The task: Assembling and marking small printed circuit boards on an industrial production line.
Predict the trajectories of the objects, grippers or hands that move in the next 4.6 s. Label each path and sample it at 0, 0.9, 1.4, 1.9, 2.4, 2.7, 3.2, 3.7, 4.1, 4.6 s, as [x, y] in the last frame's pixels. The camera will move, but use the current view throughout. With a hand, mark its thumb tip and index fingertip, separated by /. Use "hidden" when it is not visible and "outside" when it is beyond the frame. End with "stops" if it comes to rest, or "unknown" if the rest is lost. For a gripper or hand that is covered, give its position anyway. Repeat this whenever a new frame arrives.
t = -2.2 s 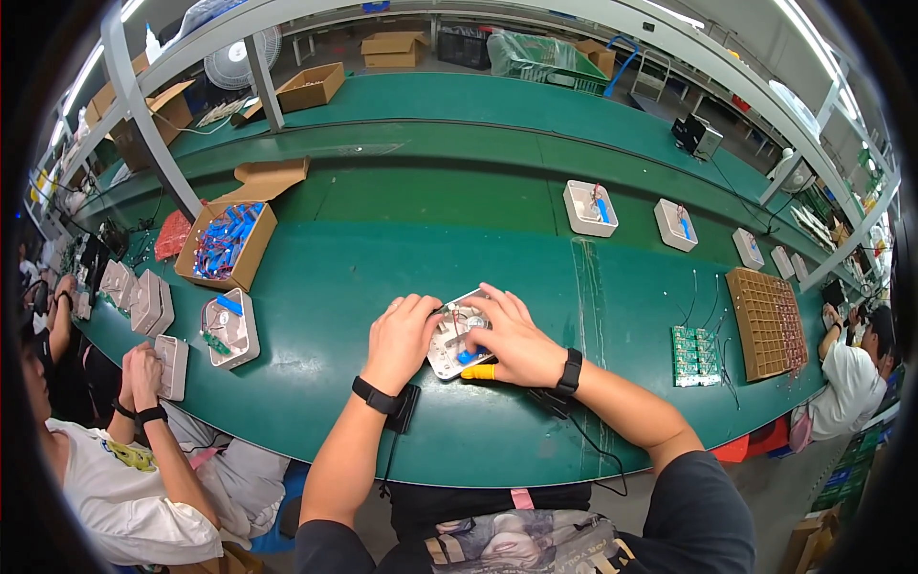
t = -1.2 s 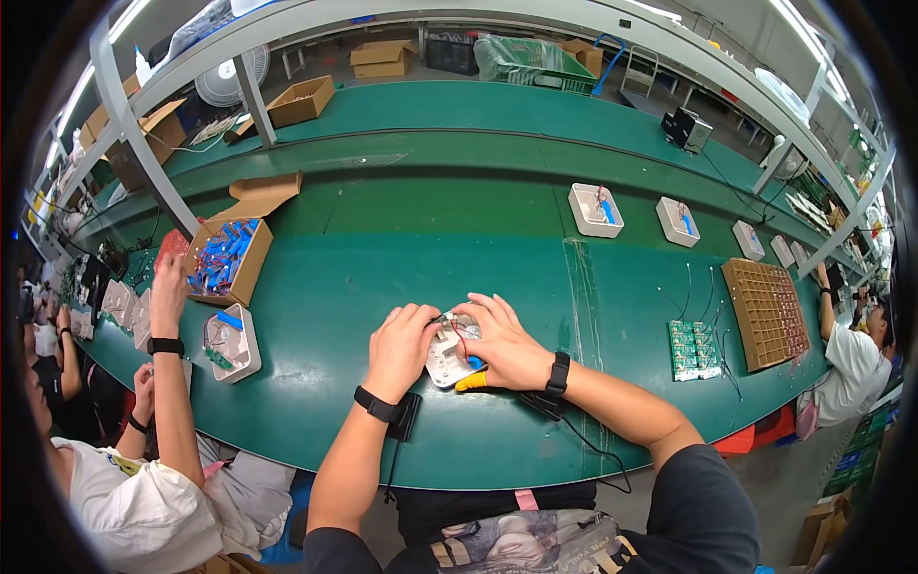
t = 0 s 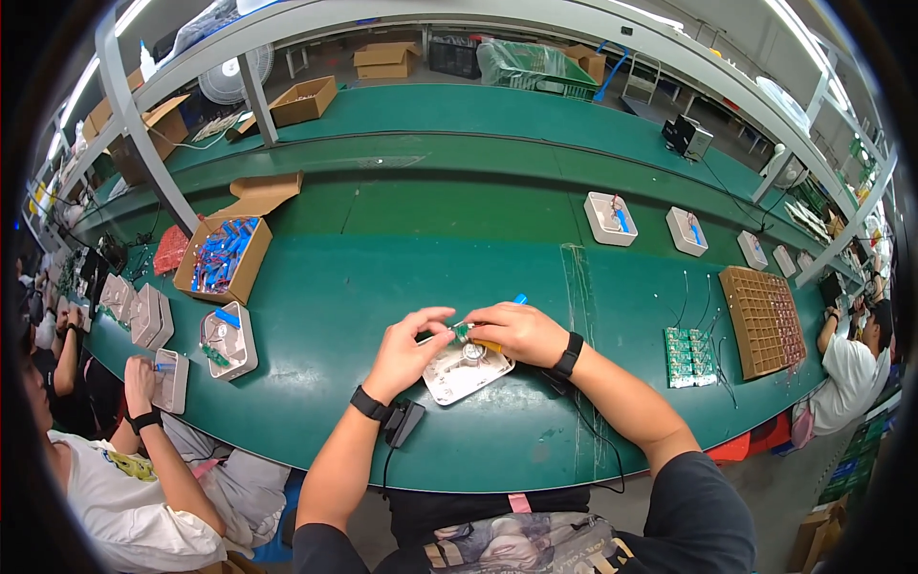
white plastic housing with wired circuit board and blue battery: [468, 364] [481, 374] [486, 378] [485, 378] [484, 380] [483, 378] [481, 377] [471, 355] [464, 352] [453, 349]
left hand: [449, 336]/[443, 306] [458, 359]/[453, 312] [458, 364]/[453, 347] [459, 361]/[455, 354] [461, 362]/[454, 356] [459, 362]/[452, 354] [457, 361]/[452, 353] [444, 348]/[436, 343] stops
right hand: [485, 343]/[472, 333] [484, 345]/[475, 335] [484, 351]/[476, 344] [487, 349]/[477, 344] [488, 352]/[478, 346] [487, 349]/[477, 345] [489, 349]/[478, 346] [512, 319]/[494, 305] [498, 336]/[493, 324] [468, 369]/[480, 340]

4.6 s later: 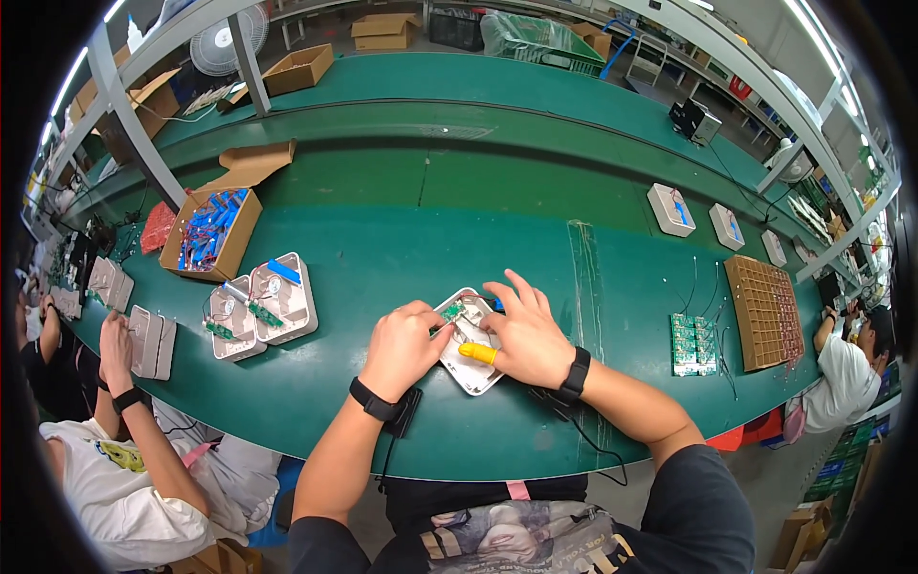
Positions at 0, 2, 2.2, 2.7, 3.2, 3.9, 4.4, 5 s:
white plastic housing with wired circuit board and blue battery: [469, 342] [441, 348] [450, 340] [540, 182] [584, 185] stops
white plastic housing with wired circuit board and blue battery: [284, 297] [284, 297] [284, 297] [297, 292] [408, 295] [431, 320] [429, 342] [447, 334]
left hand: [447, 329]/[439, 325] [443, 325]/[437, 320] [404, 295]/[394, 286] [352, 296]/[358, 275] [426, 320]/[434, 310] [414, 296]/[412, 276] [417, 301]/[413, 277] [424, 329]/[403, 276]
right hand: [474, 356]/[487, 324] [504, 356]/[498, 340] [508, 372]/[501, 359] [562, 211]/[558, 205] [446, 295]/[451, 269] [474, 284]/[462, 270] [449, 315]/[442, 302] [454, 305]/[449, 294]

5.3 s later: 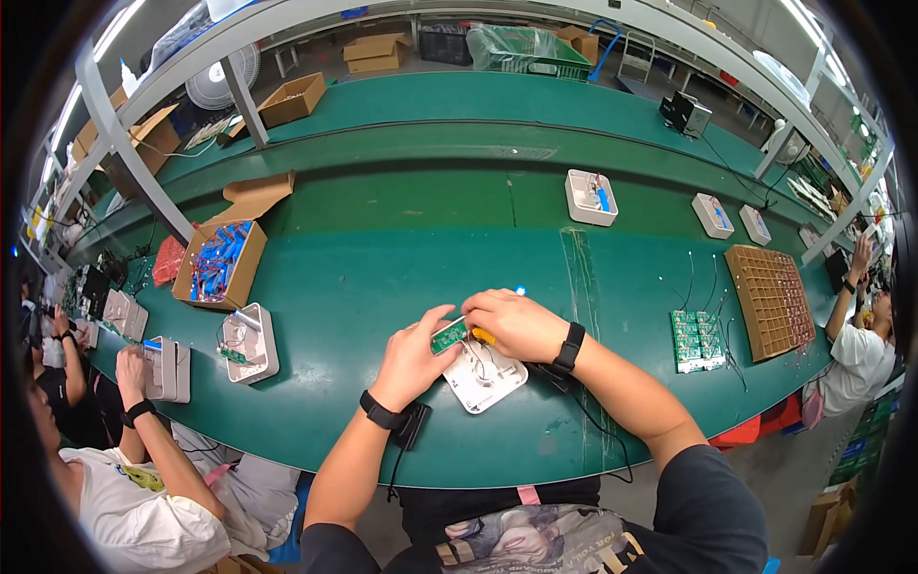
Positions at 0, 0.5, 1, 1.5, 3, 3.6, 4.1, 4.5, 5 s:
white plastic housing with wired circuit board and blue battery: [480, 367] [483, 372] [472, 346] [460, 341] [465, 348] [463, 348] [464, 346] [458, 347] [471, 326]
left hand: [459, 348]/[450, 306] [459, 348]/[452, 342] [444, 336]/[436, 335] [439, 332]/[430, 334] [442, 334]/[433, 334] [441, 335]/[431, 338] [441, 334]/[431, 335] [437, 332]/[428, 330] [315, 342]/[297, 335]
right hand: [480, 334]/[471, 325] [483, 335]/[474, 331] [486, 320]/[480, 315] [472, 343]/[465, 332] [473, 312]/[465, 301] [472, 315]/[463, 305] [472, 317]/[460, 305] [472, 328]/[464, 307] [512, 347]/[504, 332]

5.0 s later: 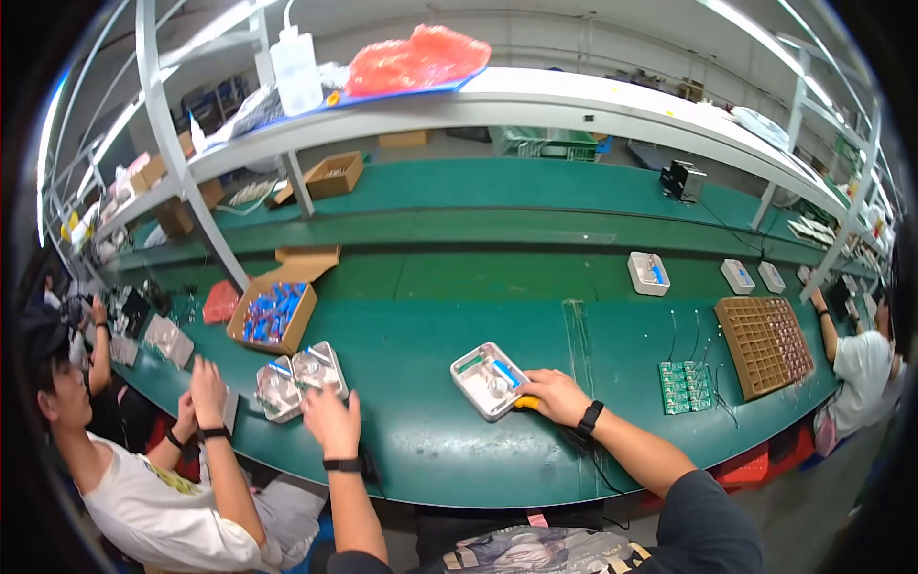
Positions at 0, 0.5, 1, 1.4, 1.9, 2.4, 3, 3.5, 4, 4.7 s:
white plastic housing with wired circuit board and blue battery: [489, 380] [554, 269] [568, 272] stops
white plastic housing with wired circuit board and blue battery: [318, 373] [357, 407] [467, 382] [475, 377] [479, 357] [436, 360] [436, 361] [440, 364] [446, 371] [454, 376]
left hand: [356, 391]/[339, 384] [410, 431]/[395, 411] [433, 418]/[428, 404] [424, 379]/[409, 373] [408, 368]/[403, 367] [428, 378]/[430, 381] [433, 400]/[416, 383] [448, 400]/[439, 377] [452, 402]/[446, 385] [451, 405]/[448, 399]
right hand: [523, 402]/[517, 390] [566, 287]/[567, 280] [455, 374]/[456, 356] [436, 362]/[438, 348] [459, 346]/[452, 332] [477, 360]/[469, 345] [475, 376]/[467, 367] [473, 379]/[467, 370] [481, 391]/[470, 383] [475, 392]/[469, 390]

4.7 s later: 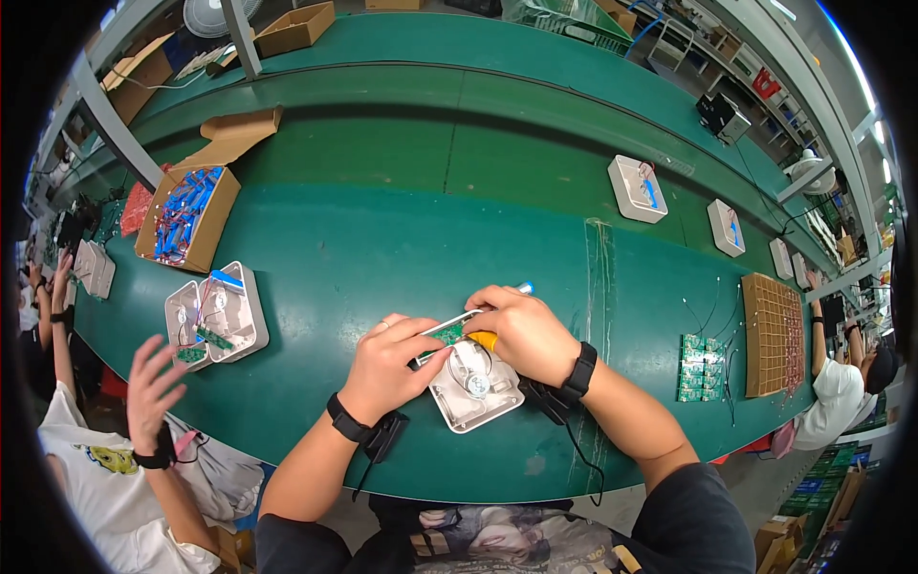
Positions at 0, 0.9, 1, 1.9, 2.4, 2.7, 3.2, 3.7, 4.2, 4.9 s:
white plastic housing with wired circuit board and blue battery: [473, 380] [440, 345] [440, 343] [435, 345] [431, 345] [414, 340] [514, 247] [523, 195] [573, 167] [573, 167]
white plastic housing with wired circuit board and blue battery: [234, 309] [234, 309] [234, 309] [234, 309] [234, 309] [234, 309] [228, 309] [286, 315] [420, 299] [440, 318]
left hand: [445, 352]/[442, 345] [421, 330]/[415, 328] [421, 330]/[415, 328] [419, 330]/[412, 329] [420, 327]/[414, 327] [406, 315]/[397, 303] [311, 283]/[287, 263] [351, 310]/[367, 284] [433, 353]/[456, 345] [402, 307]/[398, 302]
right hand: [480, 336]/[471, 330] [471, 343]/[466, 326] [464, 352]/[459, 333] [478, 321]/[461, 297] [476, 327]/[460, 302] [499, 353]/[481, 341] [535, 282]/[535, 271] [486, 269]/[493, 237] [445, 304]/[440, 259] [477, 273]/[467, 246]

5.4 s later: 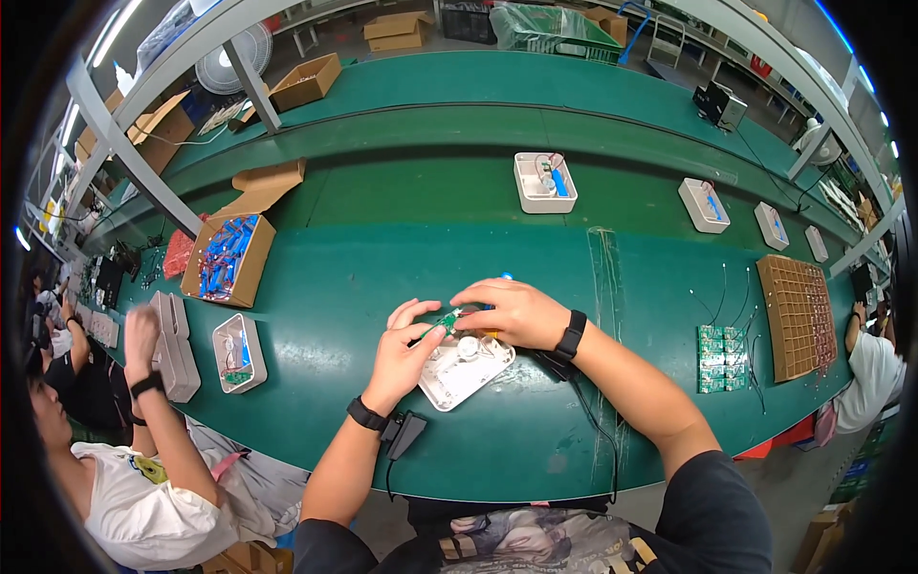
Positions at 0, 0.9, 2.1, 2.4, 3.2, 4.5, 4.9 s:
white plastic housing with wired circuit board and blue battery: [465, 364] [457, 341] [477, 375] [473, 373] [470, 371] [463, 349] [463, 350]
left hand: [441, 335]/[447, 334] [428, 357]/[407, 298] [447, 352]/[443, 341] [439, 347]/[438, 339] [441, 345]/[438, 338] [435, 338]/[428, 332] [434, 339]/[429, 334]
right hand: [474, 333]/[459, 325] [484, 300]/[481, 289] [476, 336]/[468, 327] [473, 337]/[463, 331] [473, 336]/[463, 331] [487, 330]/[479, 320] [476, 349]/[465, 339]

